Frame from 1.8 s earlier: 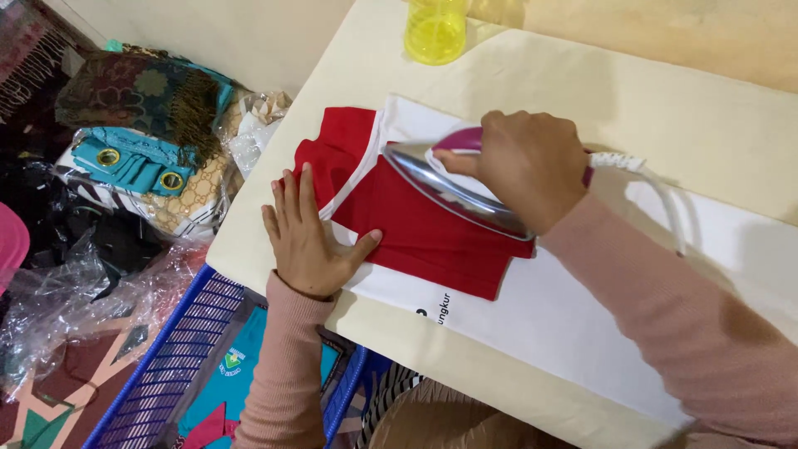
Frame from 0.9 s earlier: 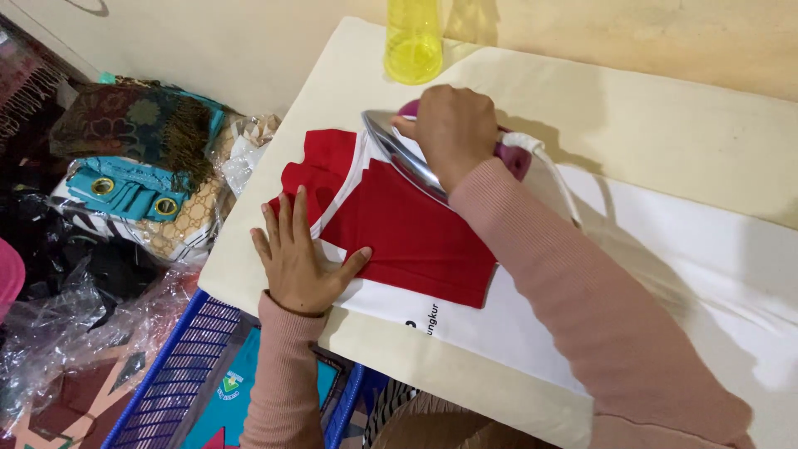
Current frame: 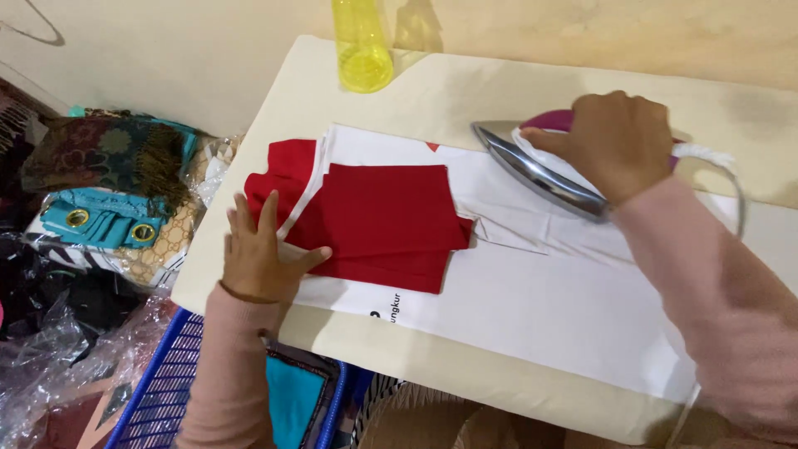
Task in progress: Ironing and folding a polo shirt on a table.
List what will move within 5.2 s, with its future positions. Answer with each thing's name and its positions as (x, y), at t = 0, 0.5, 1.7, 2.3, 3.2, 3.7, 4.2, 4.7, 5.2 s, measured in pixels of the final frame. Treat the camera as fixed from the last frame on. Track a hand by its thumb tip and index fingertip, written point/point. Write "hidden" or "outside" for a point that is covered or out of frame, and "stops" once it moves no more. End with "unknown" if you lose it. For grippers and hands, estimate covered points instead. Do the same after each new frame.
purple and white iron: (564, 165) (560, 204) (575, 213) (575, 193) (593, 214) (688, 236) (652, 245) outside outside
left hand: (328, 252)/(274, 191) (406, 165)/(389, 135) (406, 167)/(391, 136) (409, 165)/(390, 139) (404, 169)/(389, 137) stops
right hand: (519, 133)/(587, 139) (533, 193)/(588, 180) (556, 216)/(608, 186) (550, 177)/(597, 175) (571, 195)/(626, 192) (671, 218)/(727, 206) (635, 218)/(700, 224) outside outside

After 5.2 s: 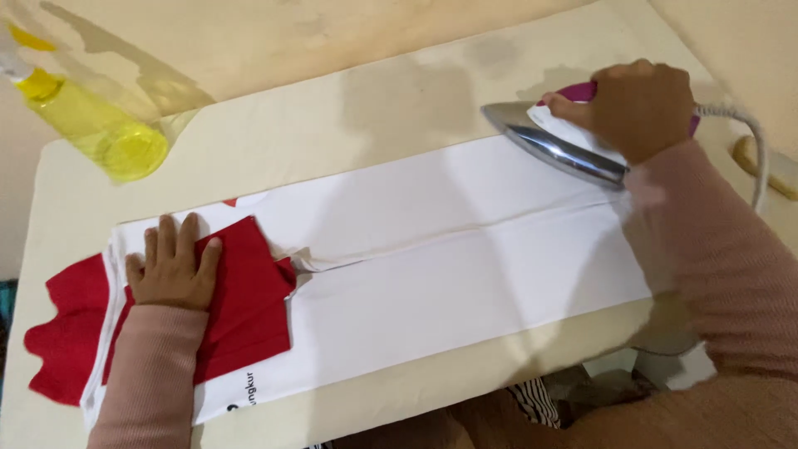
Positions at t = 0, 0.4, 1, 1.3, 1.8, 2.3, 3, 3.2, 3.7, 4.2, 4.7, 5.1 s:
purple and white iron: (576, 133) (572, 163) (595, 131) (585, 105) (456, 189) (460, 184) (426, 185) (420, 183) (463, 158) (624, 116) (480, 184) (519, 160)
left hand: (216, 247)/(189, 218) (215, 244)/(190, 216) (215, 242)/(190, 216) (217, 244)/(191, 218) (215, 248)/(188, 222) (217, 248)/(189, 222) (274, 256)/(254, 218) (308, 240)/(286, 201) (322, 236)/(285, 195) stops
right hand: (546, 101)/(602, 87) (567, 108)/(581, 113) (599, 66)/(613, 77) (581, 32)/(610, 44) (439, 134)/(473, 166) (440, 138)/(467, 148) (403, 150)/(437, 160) (397, 142)/(432, 162) (447, 106)/(472, 126) (645, 38)/(682, 66) (472, 122)/(503, 149) (515, 96)/(546, 135)

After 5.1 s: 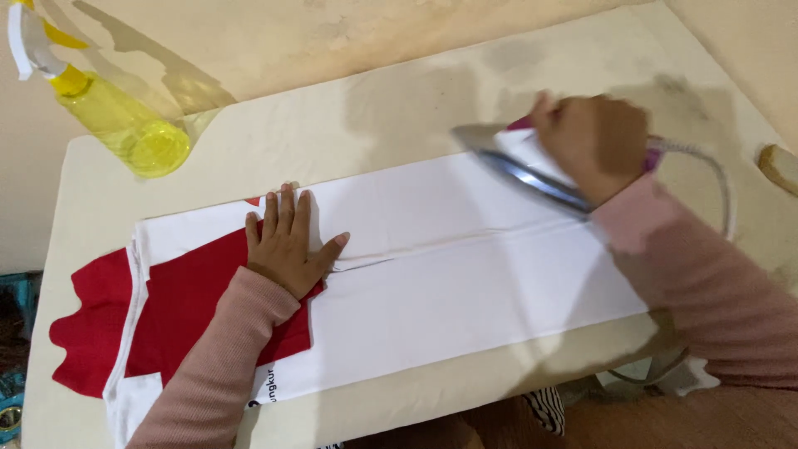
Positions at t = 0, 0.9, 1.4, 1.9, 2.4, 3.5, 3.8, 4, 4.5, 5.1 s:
purple and white iron: (544, 162) (637, 119) (470, 231) (639, 163) (646, 154) (412, 208) (387, 187) (388, 185) (402, 217) (399, 213)
left hand: (342, 236)/(304, 193) (342, 234)/(305, 188) (346, 228)/(308, 190) (344, 231)/(306, 185) (343, 229)/(306, 182) (285, 210)/(263, 190) (287, 213)/(262, 187) (285, 212)/(263, 186) (295, 211)/(269, 190) (307, 274)/(297, 268)
right hand: (543, 96)/(572, 137) (637, 49)/(692, 75) (451, 186)/(489, 206) (662, 86)/(705, 138) (680, 76)/(717, 123) (388, 167)/(428, 177) (362, 145)/(400, 155) (365, 134)/(405, 157) (379, 174)/(417, 184) (378, 169)/(411, 177)

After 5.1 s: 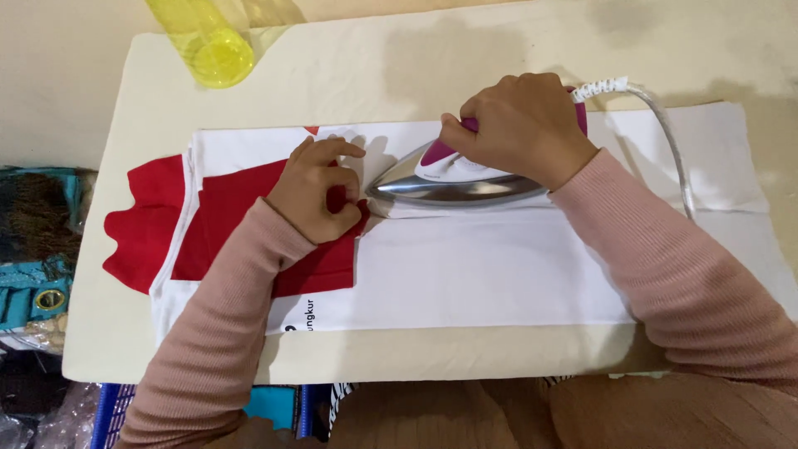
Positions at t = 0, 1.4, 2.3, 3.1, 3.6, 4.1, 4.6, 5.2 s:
purple and white iron: (464, 170) (460, 177) (520, 173) (408, 142) (336, 160) (321, 154) (550, 130) outside
left hand: (356, 217)/(347, 209) (353, 208)/(353, 156) (364, 216)/(323, 137) (260, 140)/(194, 107) (220, 155)/(129, 124) (220, 137)/(160, 122) (222, 139)/(156, 123) (213, 147)/(146, 130)
right hand: (452, 115)/(485, 132) (443, 132)/(465, 132) (513, 122)/(543, 128) (396, 79)/(430, 102) (296, 111)/(341, 121) (286, 96)/(329, 122) (554, 56)/(588, 101) outside

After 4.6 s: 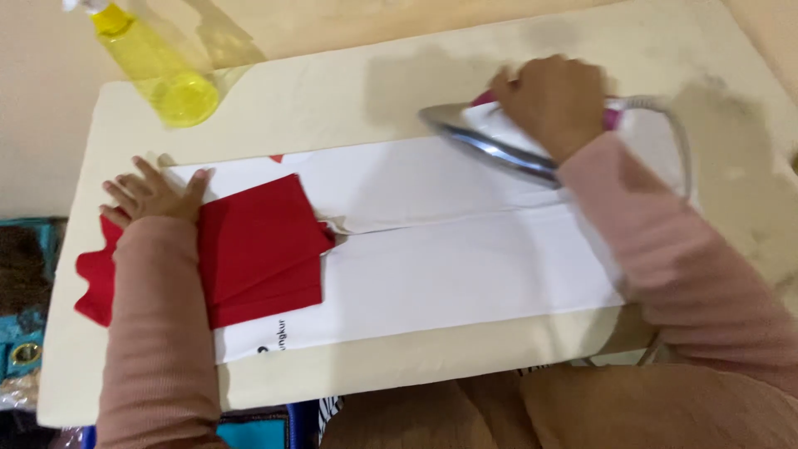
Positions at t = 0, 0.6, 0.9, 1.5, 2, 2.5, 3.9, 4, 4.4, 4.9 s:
purple and white iron: (514, 135) (735, 33) (764, 33) (640, 103) stops
white and red polo shirt: (411, 234) (411, 234) (411, 234) (411, 234) (421, 244) (433, 241) (413, 241) (411, 241) (351, 259) (368, 242)
left hand: (204, 170)/(136, 160) (195, 178)/(127, 167) (191, 180)/(126, 168) (295, 205)/(271, 158) (340, 227)/(321, 179) (341, 232)/(328, 185) (462, 335)/(454, 245) (438, 319)/(449, 250) (182, 200)/(241, 206) (201, 205)/(213, 200)
right hand: (508, 68)/(544, 105) outside outside (720, 135)/(741, 120) (666, 195)/(701, 205) (681, 189)/(685, 179) unknown

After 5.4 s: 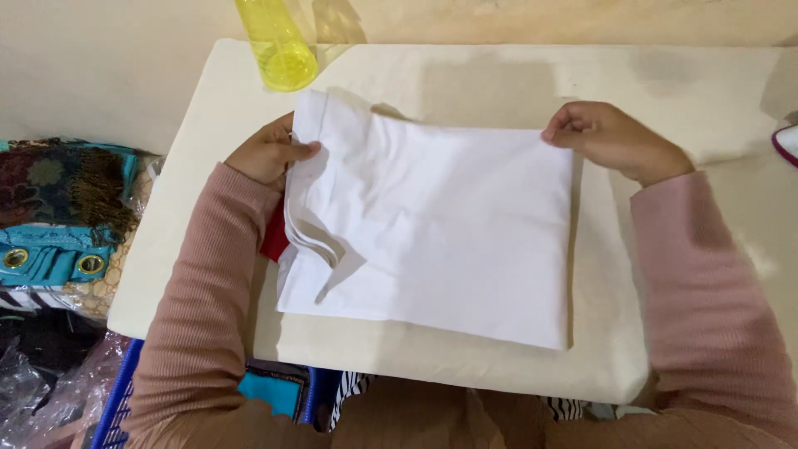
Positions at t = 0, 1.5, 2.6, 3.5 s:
white and red polo shirt: (426, 227) (430, 232) (433, 238) (505, 216)
left hand: (314, 154)/(325, 119) (293, 277)/(280, 224) (353, 245)/(350, 197) (444, 234)/(431, 140)
right hand: (548, 140)/(548, 143) (578, 364)/(573, 348) (560, 220)/(560, 208) (604, 164)/(614, 124)

